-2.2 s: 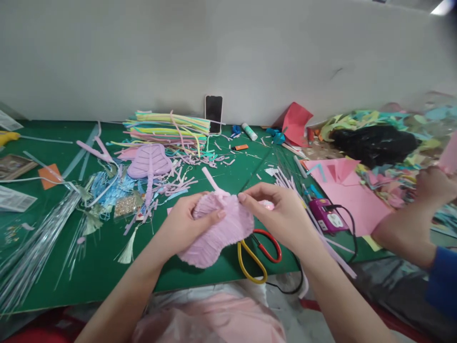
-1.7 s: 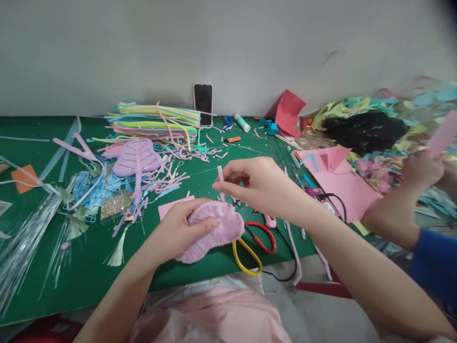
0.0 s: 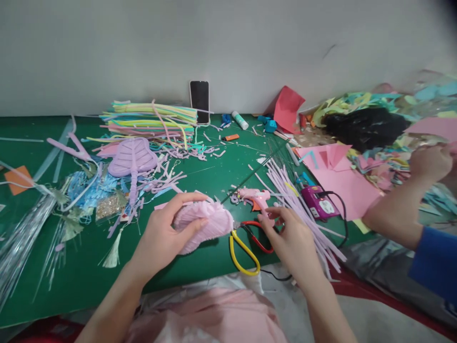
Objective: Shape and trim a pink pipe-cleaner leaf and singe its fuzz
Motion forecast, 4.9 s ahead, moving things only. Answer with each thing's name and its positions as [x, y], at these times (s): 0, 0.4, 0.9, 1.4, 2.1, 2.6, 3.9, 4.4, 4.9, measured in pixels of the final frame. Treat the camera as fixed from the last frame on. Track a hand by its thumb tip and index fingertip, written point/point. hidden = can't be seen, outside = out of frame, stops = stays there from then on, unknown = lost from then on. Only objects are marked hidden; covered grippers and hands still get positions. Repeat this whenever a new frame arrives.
pink pipe-cleaner leaf on green wire stem: [204, 222] [200, 205] [197, 202] [201, 206] stops
pink hot glue gun: [256, 198] [256, 197] [281, 213] [264, 207] [265, 207] [266, 207] [267, 208] [267, 211] [267, 213]
left hand: [207, 218]/[206, 201] [194, 213]/[200, 198] [192, 217]/[209, 201] [197, 219]/[210, 207] [199, 217]/[209, 207] [200, 216]/[211, 207] stops
right hand: [258, 213]/[264, 211] [255, 201]/[267, 193] [268, 222]/[301, 230] [255, 221]/[279, 221] [257, 220]/[282, 223] [259, 220]/[282, 223] [259, 222]/[286, 224] [261, 226]/[288, 228] [262, 225]/[289, 226]

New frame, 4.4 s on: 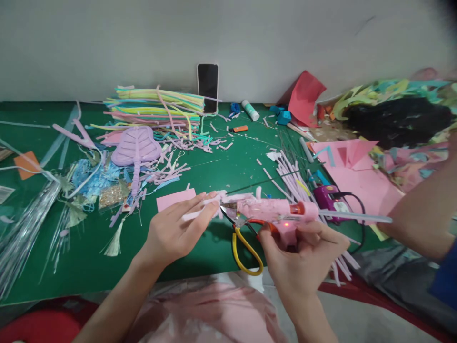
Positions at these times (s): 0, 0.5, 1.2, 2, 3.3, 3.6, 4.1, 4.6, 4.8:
pink pipe-cleaner leaf on green wire stem: [208, 202] [205, 202] [213, 243] [202, 264] [201, 261] [197, 209] [173, 182] [178, 185] [186, 187]
left hand: [204, 214]/[218, 206] [203, 214]/[217, 203] [209, 237]/[214, 219] [211, 254]/[193, 184] [219, 245]/[218, 216] [194, 211]/[207, 201] [201, 215]/[216, 216] [201, 219]/[217, 213] [201, 220]/[218, 212]
right hand: [267, 226]/[298, 231] [268, 225]/[300, 230] [242, 196]/[235, 209] [207, 228]/[213, 221] [208, 223]/[206, 217] [255, 163]/[244, 168] [225, 220]/[224, 215] [213, 233]/[218, 221] [218, 232]/[222, 222]

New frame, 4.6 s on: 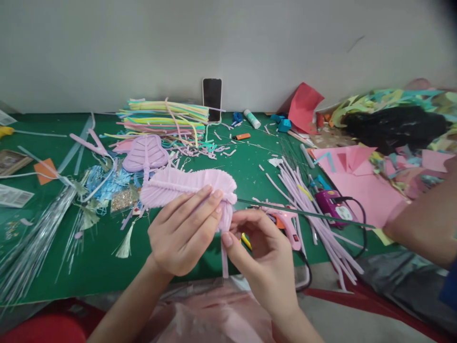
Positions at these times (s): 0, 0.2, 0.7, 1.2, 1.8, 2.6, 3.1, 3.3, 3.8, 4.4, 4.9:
pink pipe-cleaner leaf on green wire stem: [190, 189] [197, 191] [210, 197] [230, 206] [237, 230] [236, 228] [239, 231] [231, 227] [234, 243] [230, 235] [206, 226]
left hand: [210, 220]/[225, 215] [210, 221]/[227, 213] [214, 218]/[239, 203] [221, 210]/[229, 198] [214, 205]/[221, 202] [223, 208]/[220, 202] [211, 203]/[211, 217] [218, 207]/[208, 224] [231, 217]/[221, 234] [202, 232]/[215, 239] [185, 221]/[201, 208]
right hand: [222, 233]/[227, 222] [227, 233]/[230, 223] [237, 231]/[228, 231] [247, 232]/[259, 212] [249, 217]/[241, 217] [246, 218]/[243, 228] [231, 207]/[228, 211] [232, 186]/[228, 201] [222, 214]/[215, 209] [218, 197]/[218, 199] [217, 191]/[215, 190]

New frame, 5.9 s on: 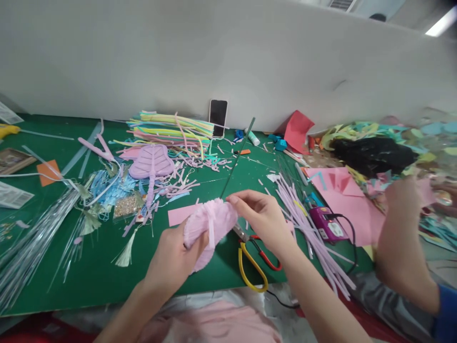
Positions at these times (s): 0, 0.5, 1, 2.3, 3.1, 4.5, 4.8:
pink pipe-cleaner leaf on green wire stem: [208, 229] [209, 228] [200, 225] [201, 236] [210, 240] [213, 239] [214, 240]
scissors with red and yellow handles: [252, 252] [252, 252] [252, 252] [263, 238] [272, 230] [261, 224] [266, 226]
left hand: [208, 229]/[208, 232] [213, 231]/[209, 242] [207, 221]/[203, 210] [214, 232]/[208, 210] [219, 243]/[215, 227] [220, 235]/[214, 229] [220, 236]/[216, 228]
right hand: [230, 198]/[226, 204] [227, 205]/[223, 205] [323, 191]/[312, 221] [256, 242]/[265, 221] [265, 229]/[267, 213] [250, 227]/[262, 221] [264, 226]/[271, 225]

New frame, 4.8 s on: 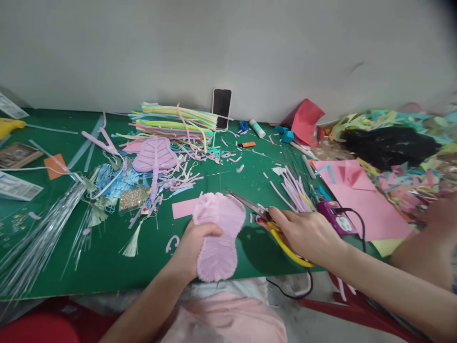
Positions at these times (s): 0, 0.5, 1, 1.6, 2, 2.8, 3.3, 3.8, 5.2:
pink pipe-cleaner leaf on green wire stem: [218, 234] [209, 242] [206, 250] [208, 253] [207, 254] [209, 256] [208, 237] [229, 208] [217, 191]
scissors with red and yellow handles: [271, 222] [277, 217] [266, 223] [266, 223] [265, 223] [265, 228] [305, 225] [265, 209] [236, 234]
left hand: [223, 230]/[219, 223] [220, 221]/[219, 202] [223, 238]/[222, 210] [220, 240]/[216, 203] [224, 245]/[227, 213] [226, 249]/[231, 215] [224, 222]/[221, 192] [230, 215]/[213, 180] [165, 175]/[203, 162]
right hand: [268, 221]/[275, 220] [262, 240]/[270, 205] [264, 226]/[258, 210] [269, 219]/[258, 208] [260, 222]/[262, 216] [267, 228]/[262, 222] [278, 231]/[293, 203] [244, 211]/[256, 195] [217, 260]/[233, 222]

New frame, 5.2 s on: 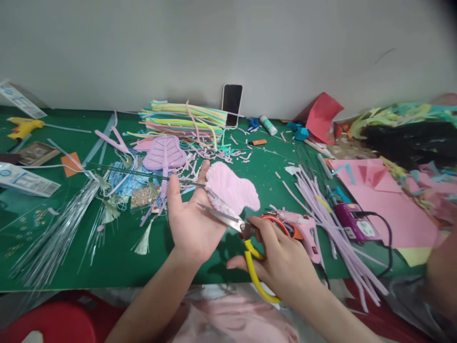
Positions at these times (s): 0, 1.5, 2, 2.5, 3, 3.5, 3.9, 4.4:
pink pipe-cleaner leaf on green wire stem: [230, 190] [228, 186] [229, 187] [229, 189] [216, 187] [205, 185] [217, 181] [256, 181]
scissors with red and yellow handles: [251, 236] [259, 238] [248, 240] [245, 241] [232, 231] [246, 246] [238, 242] [243, 248]
left hand: [177, 172]/[214, 159] [180, 176]/[203, 159] [168, 184]/[202, 164] [167, 182]/[203, 165] [173, 181]/[199, 168] [161, 178]/[182, 165] [178, 177]/[188, 158] [220, 207]/[222, 205]
right hand: [231, 262]/[246, 223] [234, 269]/[259, 221] [228, 258]/[246, 227] [236, 246]/[245, 227] [219, 229]/[236, 230] [223, 251]/[246, 247] [232, 231]/[236, 219] [242, 193]/[245, 207]

